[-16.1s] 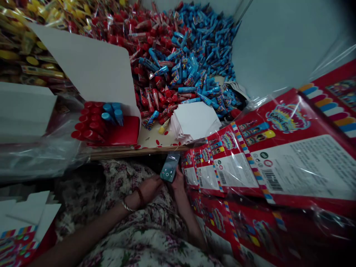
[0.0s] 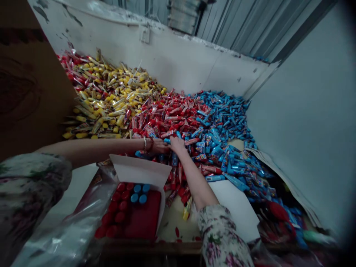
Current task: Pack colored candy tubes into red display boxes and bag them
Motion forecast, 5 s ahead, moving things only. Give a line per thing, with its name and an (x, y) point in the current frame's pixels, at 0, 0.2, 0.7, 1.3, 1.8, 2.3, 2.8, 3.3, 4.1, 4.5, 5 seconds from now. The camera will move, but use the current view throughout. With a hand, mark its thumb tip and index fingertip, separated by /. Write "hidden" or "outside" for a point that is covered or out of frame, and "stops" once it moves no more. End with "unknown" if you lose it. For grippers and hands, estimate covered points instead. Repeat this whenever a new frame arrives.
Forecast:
bunch of blue candy tubes: (144, 154) (159, 142) (54, 209) (115, 230) (120, 221) (87, 256) (83, 246) (98, 230) (124, 228) hidden hidden
blue candy tube: (172, 139) (178, 145) (189, 220) (140, 233) (143, 225) (149, 224) (161, 224) (173, 225) (143, 240) (138, 234) (139, 241)
left hand: (164, 149)/(166, 150) (156, 141)/(159, 137) (51, 197)/(44, 166) (122, 233)/(119, 216) (123, 224)/(129, 209) (128, 223)/(131, 216) (124, 219)/(129, 217) (134, 213)/(134, 214) (129, 230)/(129, 219) (122, 229)/(133, 222) (118, 237)/(128, 229)
right hand: (170, 143)/(169, 139) (178, 151)/(181, 149) (186, 206)/(189, 199) (151, 222)/(143, 213) (150, 215)/(144, 210) (153, 215)/(146, 209) (142, 212)/(135, 211) (170, 207)/(167, 201) (147, 228)/(142, 221) (141, 225)/(137, 221) (144, 227)/(137, 229)

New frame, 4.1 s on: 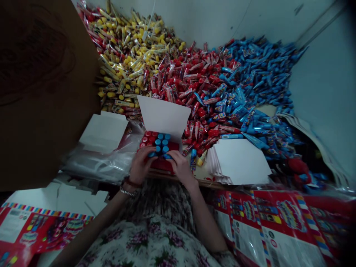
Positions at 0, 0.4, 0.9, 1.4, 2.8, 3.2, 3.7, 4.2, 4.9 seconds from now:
blue candy tube: (167, 156) (164, 155) (164, 159) (164, 159) (165, 155) (162, 155) (159, 154) stops
blue candy tube: (193, 158) (193, 158) (193, 158) (193, 158) (193, 158) (193, 158) (193, 158) (203, 149) (257, 122)
left hand: (156, 156)/(156, 151) (152, 156)/(159, 154) (149, 161)/(156, 159) (150, 158)/(154, 160) (149, 165)/(156, 162) (154, 160)/(158, 159) (155, 159)/(162, 152) (192, 161)/(195, 162) (219, 119)/(217, 117)
right hand: (170, 158)/(166, 154) (165, 157)/(161, 155) (167, 158)/(162, 159) (168, 158)/(163, 158) (171, 157)/(165, 157) (166, 155)/(162, 157) (179, 156)/(179, 149) (203, 149)/(205, 141) (256, 119)/(259, 116)

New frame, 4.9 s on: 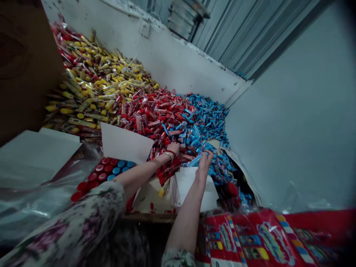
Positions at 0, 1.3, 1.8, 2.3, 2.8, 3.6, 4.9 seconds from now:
blue candy tube: (204, 155) (196, 190) (115, 201) (111, 198) (115, 197) (121, 203) (113, 198)
blue candy tube: hidden (174, 177) (91, 206) (88, 214) hidden hidden hidden
left hand: (180, 149)/(179, 147) (168, 184)/(169, 173) (92, 212)/(97, 200) (83, 222)/(93, 199) (92, 207)/(102, 202) (96, 206)/(103, 201) (82, 212)/(105, 205)
right hand: (203, 153)/(205, 150) (198, 196)/(205, 198) (119, 203)/(119, 197) (115, 201)/(108, 196) (121, 201)/(113, 192) (124, 201)/(127, 191) (118, 196)/(118, 196)

